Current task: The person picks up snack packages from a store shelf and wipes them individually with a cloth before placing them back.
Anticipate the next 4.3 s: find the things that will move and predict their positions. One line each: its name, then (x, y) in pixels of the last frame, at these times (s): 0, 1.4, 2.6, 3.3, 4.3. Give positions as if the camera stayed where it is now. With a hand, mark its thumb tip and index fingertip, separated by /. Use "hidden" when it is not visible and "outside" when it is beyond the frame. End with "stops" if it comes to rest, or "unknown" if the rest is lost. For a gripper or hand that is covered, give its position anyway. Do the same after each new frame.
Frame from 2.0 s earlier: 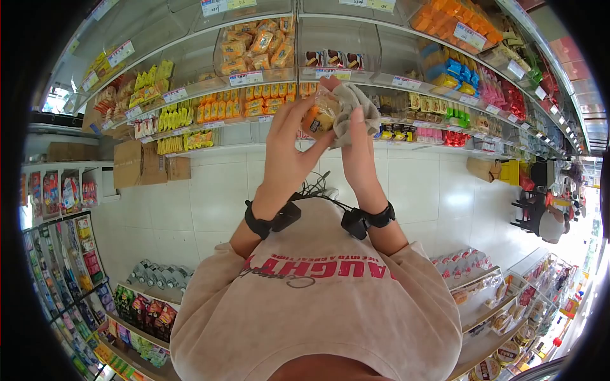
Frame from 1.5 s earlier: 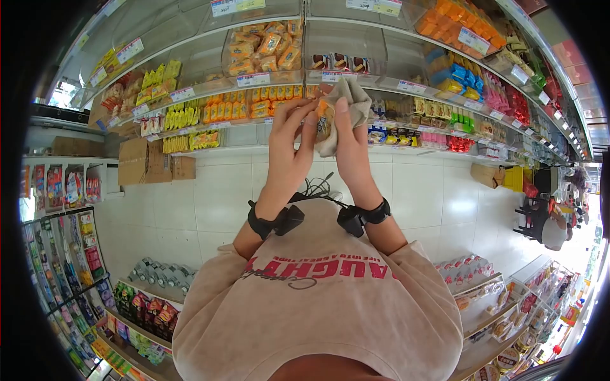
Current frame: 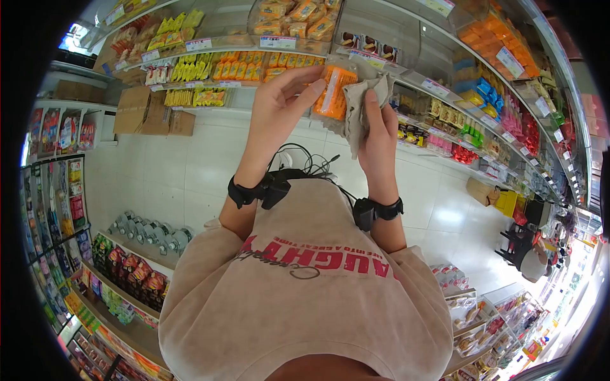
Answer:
grey cloth: (364, 105) (377, 87) (324, 97) (283, 78) (316, 92)
orange snack packet: (334, 92) (354, 84) (309, 80) hidden (295, 71)
left hand: (323, 85)/(322, 67) (337, 105)/(344, 77) (306, 81)/(310, 71) (268, 79)/(276, 74) (278, 65)/(286, 63)
right hand: (374, 91)/(358, 91) (372, 89)/(365, 85) (307, 96)/(317, 74) (277, 91)/(288, 64) (306, 76)/(309, 87)

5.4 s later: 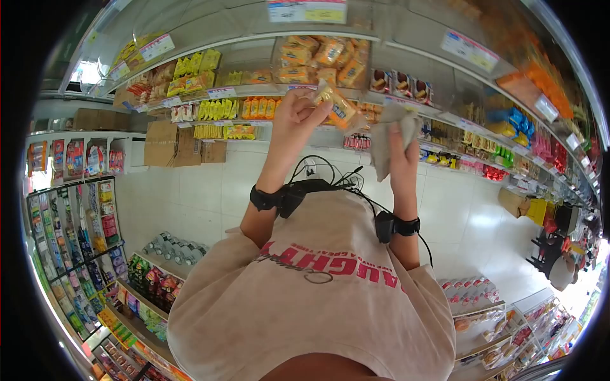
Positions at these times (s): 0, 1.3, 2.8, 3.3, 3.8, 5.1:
grey cloth: (393, 135) (266, 50) (549, 65) hidden hidden (471, 19)
orange snack packet: (337, 108) (241, 66) hidden hidden hidden hidden
left hand: (330, 110)/(327, 93) (241, 71)/(238, 63) (465, 16)/(476, 12) (451, 1)/outside (465, 1)/outside (447, 12)/(440, 9)
right hand: (388, 127)/(383, 124) (251, 54)/(261, 46) (541, 61)/(538, 63) outside outside (453, 10)/(460, 10)

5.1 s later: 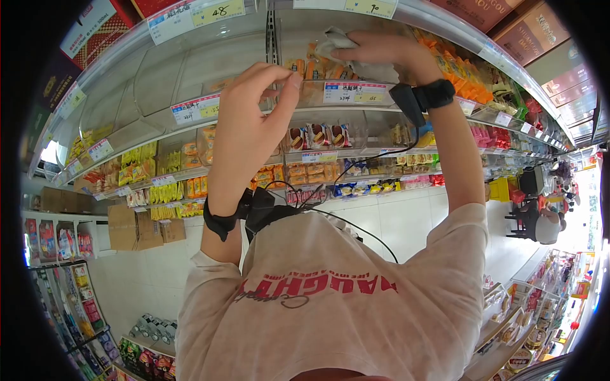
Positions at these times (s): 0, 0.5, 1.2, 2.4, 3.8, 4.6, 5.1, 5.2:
grey cloth: (355, 55) (332, 62) (405, 97) (359, 162) (371, 142) (384, 137) (379, 133) (370, 135)
orange snack packet: hidden hidden (318, 93) (317, 156) (334, 154) (334, 128) (339, 120) (331, 120)
left hand: (298, 80)/(295, 76) (300, 79)/(301, 78) (326, 113)/(324, 57) (301, 168)/(328, 137) (326, 172)/(343, 136) (337, 147)/(325, 107) (336, 139)/(324, 105) (327, 132)/(316, 101)
right hand: (331, 56)/(345, 49) (348, 70)/(332, 52) (390, 89)/(396, 69) (337, 173)/(343, 149) (355, 140)/(349, 126) (361, 136)/(369, 96) (360, 133)/(353, 116) (348, 137)/(346, 119)

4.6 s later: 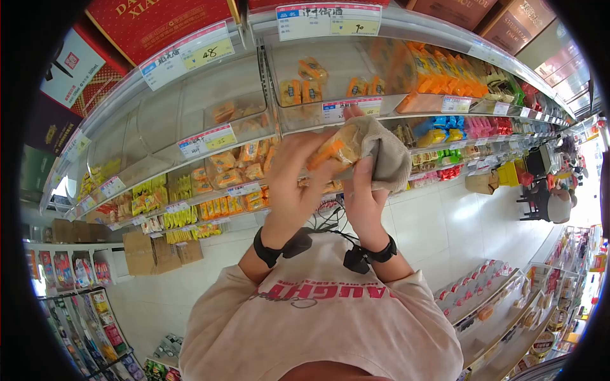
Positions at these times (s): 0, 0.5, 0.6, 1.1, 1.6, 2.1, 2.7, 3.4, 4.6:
grey cloth: (383, 154) (379, 148) (370, 151) (372, 150) (377, 149) (372, 158) (384, 154) (368, 157) (392, 181)
orange snack packet: (335, 150) (339, 142) (332, 142) (321, 144) (320, 135) (333, 143) (342, 149) (331, 168) (320, 158)
left hand: (341, 167)/(325, 132) (339, 161)/(323, 128) (329, 154)/(315, 125) (310, 145)/(308, 133) (312, 145)/(297, 126) (330, 152)/(318, 123) (339, 168)/(332, 128) (335, 185)/(336, 149) (302, 161)/(297, 138)
right hand: (361, 157)/(364, 115) (360, 151)/(352, 133) (350, 156)/(346, 137) (353, 151)/(351, 133) (353, 150)/(353, 132) (346, 161)/(344, 138) (357, 153)/(358, 122) (354, 149)/(336, 136) (359, 188)/(361, 178)

